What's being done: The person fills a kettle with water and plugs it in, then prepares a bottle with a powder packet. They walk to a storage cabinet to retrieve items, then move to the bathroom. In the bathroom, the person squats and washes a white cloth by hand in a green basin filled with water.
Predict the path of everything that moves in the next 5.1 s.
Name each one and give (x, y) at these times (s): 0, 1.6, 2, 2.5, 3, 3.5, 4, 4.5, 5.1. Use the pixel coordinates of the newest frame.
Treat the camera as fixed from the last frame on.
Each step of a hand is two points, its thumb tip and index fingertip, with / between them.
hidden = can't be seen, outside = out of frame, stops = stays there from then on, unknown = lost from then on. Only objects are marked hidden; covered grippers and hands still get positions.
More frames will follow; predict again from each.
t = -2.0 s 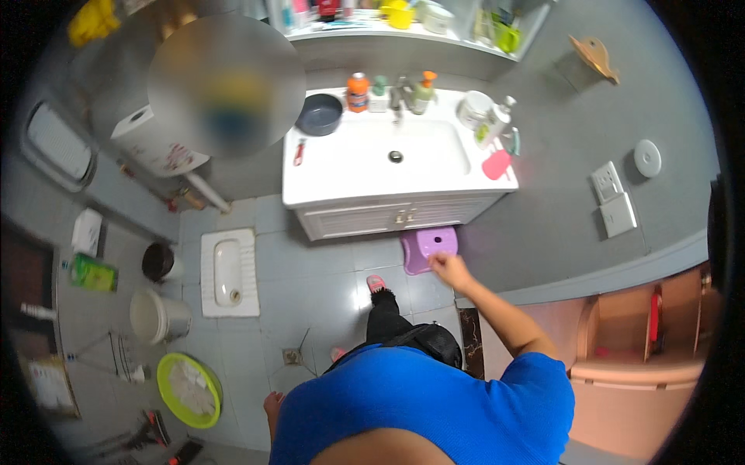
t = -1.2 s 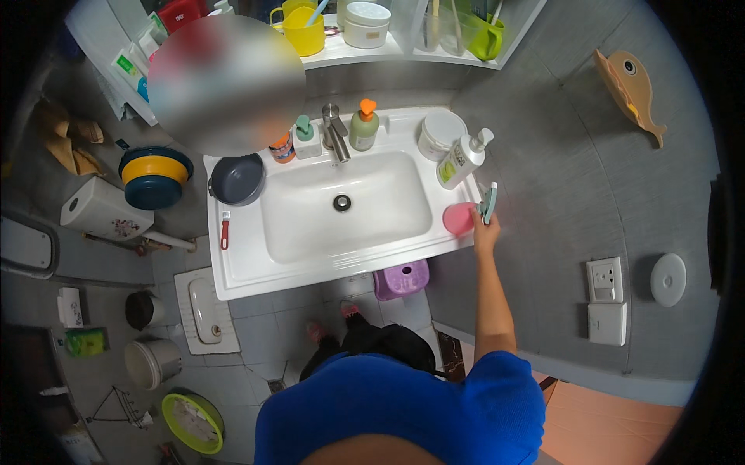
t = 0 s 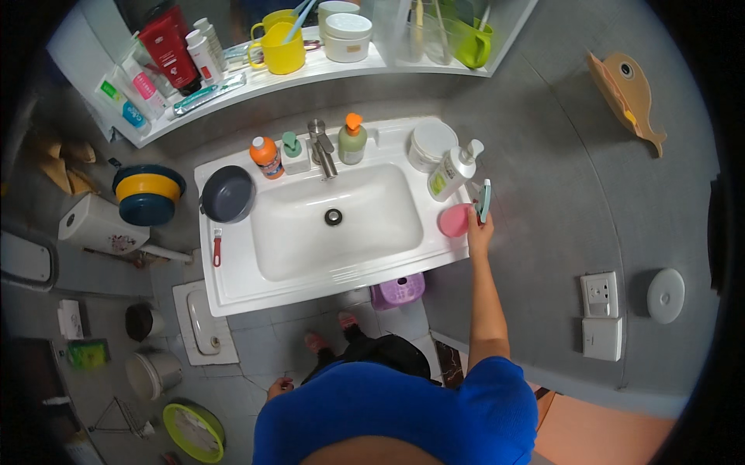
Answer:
pink spray bottle: (459, 219) (418, 292) hidden hidden hidden hidden hidden hidden hidden
left hand: (290, 383)/(290, 379) (309, 430)/(310, 429) outside outside outside (219, 457)/(223, 459) (217, 456)/(218, 457) (213, 441)/(211, 439) (211, 433)/(210, 433)
right hand: (471, 209)/(474, 205) (308, 360)/(297, 348) (248, 435)/(240, 428) (194, 440)/(193, 435) (189, 456)/(189, 453) (208, 409)/(207, 397) (205, 406)/(209, 403) (203, 415)/(197, 410) (200, 419)/(198, 415)

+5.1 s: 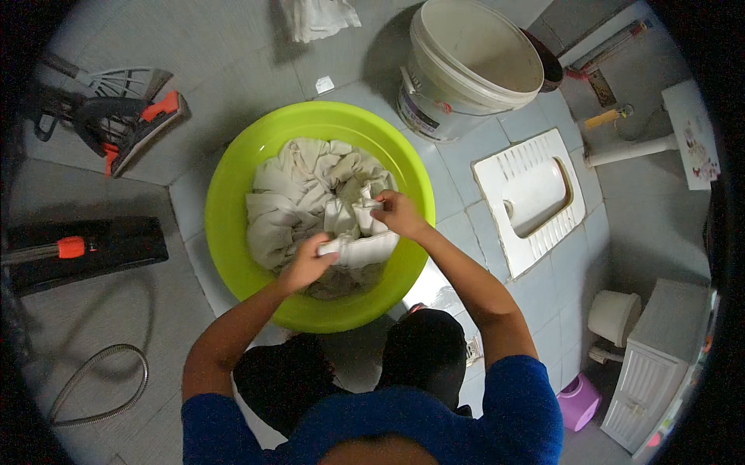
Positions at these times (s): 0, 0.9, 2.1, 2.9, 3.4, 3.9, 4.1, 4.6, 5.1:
white curtain cloth: (326, 219) (321, 225) (394, 245) (370, 232) (322, 261) (378, 241) (358, 245) (299, 244) (353, 229)
left hand: (338, 255)/(331, 250) (313, 259)/(308, 228) (367, 232)/(372, 186) (326, 176)/(326, 173) (390, 169)/(401, 168) (348, 221)/(355, 206) (292, 191)/(296, 199) (415, 248)/(416, 243) (373, 248)/(364, 222)
right hand: (370, 214)/(376, 203) (380, 272)/(378, 250) (547, 306)/(585, 228) (522, 160)/(535, 137) (432, 205)/(456, 158) (546, 317)/(578, 283) (540, 252)/(555, 223) (398, 260)/(451, 179) (477, 293)/(495, 251)

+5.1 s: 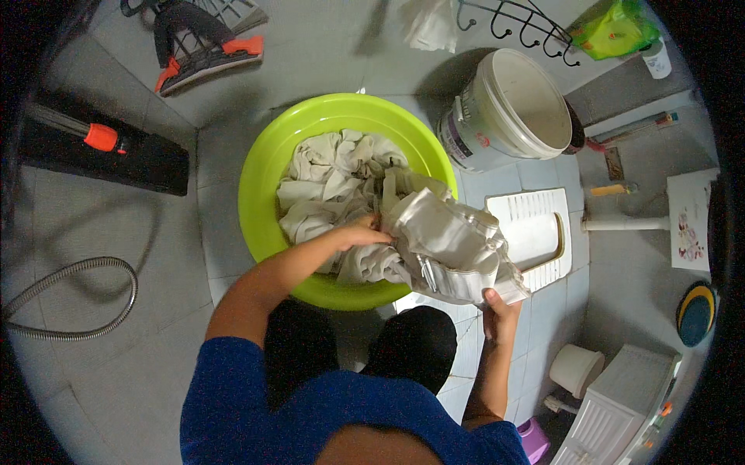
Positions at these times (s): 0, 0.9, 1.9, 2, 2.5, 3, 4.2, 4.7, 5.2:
white curtain cloth: (387, 216) (351, 209) (350, 216) (324, 224) (319, 224) (352, 205) (354, 216) (358, 218) (367, 216)
left hand: (390, 241)/(384, 218) (315, 233)/(305, 212) (282, 266)/(295, 238) (204, 246)/(225, 217) (196, 248)/(218, 219) (221, 209)/(234, 170) (339, 259)/(353, 228) (350, 247)/(345, 219) (376, 271)/(367, 227)
right hand: (489, 289)/(505, 261) (401, 192)/(411, 177) (393, 215)/(401, 199) (387, 200)/(404, 190) (308, 199)/(314, 196) (430, 170)/(445, 169) (400, 233)/(403, 199) (387, 245)/(403, 215) (377, 268)/(390, 217)

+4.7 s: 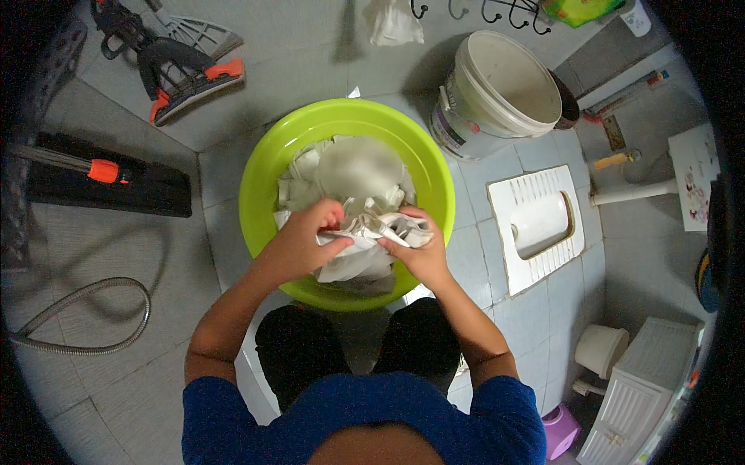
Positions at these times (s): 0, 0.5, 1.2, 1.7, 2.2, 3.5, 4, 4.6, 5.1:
white curtain cloth: (352, 217) (357, 214) (363, 220) (364, 222) (364, 223) (361, 221) (366, 230) (362, 226) (356, 207)
left hand: (346, 246)/(338, 219) (369, 266)/(359, 225) (282, 234)/(271, 238) (284, 235)/(272, 231) (305, 241)/(306, 219) (358, 195)/(364, 173) (323, 234)/(333, 219) (343, 250)/(343, 234) (363, 159)/(354, 155)
right hand: (383, 242)/(396, 211) (372, 263)/(381, 213) (469, 236)/(479, 243) (470, 242)/(478, 236) (465, 229)/(464, 205) (415, 231)/(407, 208) (443, 219)/(439, 205) (421, 224)/(422, 211) (398, 170)/(419, 164)

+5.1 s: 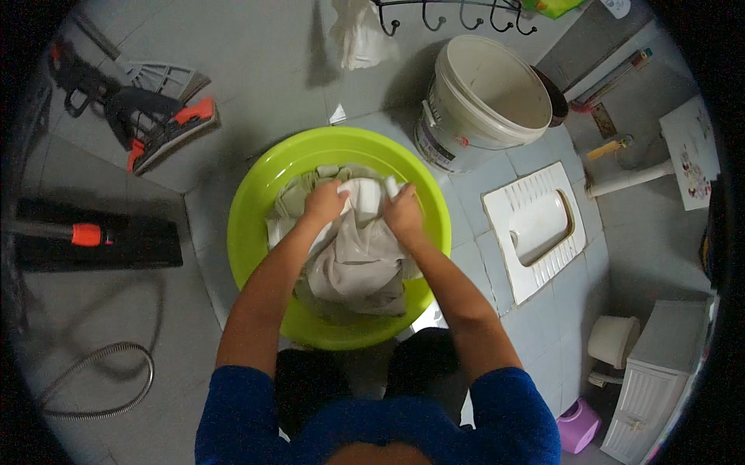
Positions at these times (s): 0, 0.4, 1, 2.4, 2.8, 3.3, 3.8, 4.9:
left hand: (347, 191)/(338, 187) (349, 210)/(341, 209) (328, 228)/(332, 216) (351, 210)/(339, 200) (346, 221)/(346, 214) (342, 227)/(346, 212) (342, 236)/(343, 220) (336, 226)/(346, 197)
right hand: (386, 198)/(406, 188) (376, 224)/(394, 223) (396, 221)/(410, 214) (364, 211)/(370, 207) (371, 202)/(377, 197) (337, 214)/(341, 213) (338, 212)/(340, 214) (368, 196)/(366, 202)

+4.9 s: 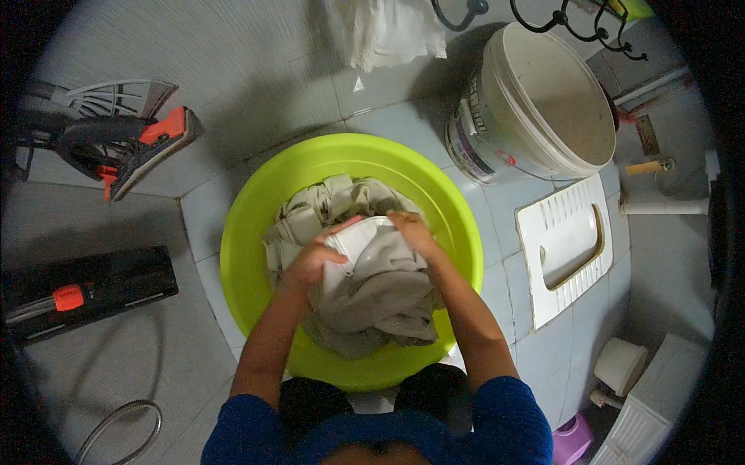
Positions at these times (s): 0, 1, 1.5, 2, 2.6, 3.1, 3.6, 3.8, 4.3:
white curtain cloth: (354, 265) (362, 279) (361, 293) (377, 356) (350, 339) (392, 334) (380, 435) (387, 390) (393, 352)
left hand: (347, 261)/(360, 220) (371, 289)/(391, 231) (362, 316)/(383, 250) (321, 401)/(370, 300) (371, 316)/(371, 291) (340, 319)/(330, 302) (216, 447)/(213, 423) (272, 399)/(274, 369) (270, 356)/(269, 339)
right hand: (388, 213)/(385, 217) (387, 221)/(391, 234) (384, 234)/(394, 250) (471, 283)/(460, 301) (367, 356)/(372, 310) (533, 329)/(527, 291) (562, 360)/(554, 312) (564, 341)/(556, 300) (595, 293)/(586, 262)

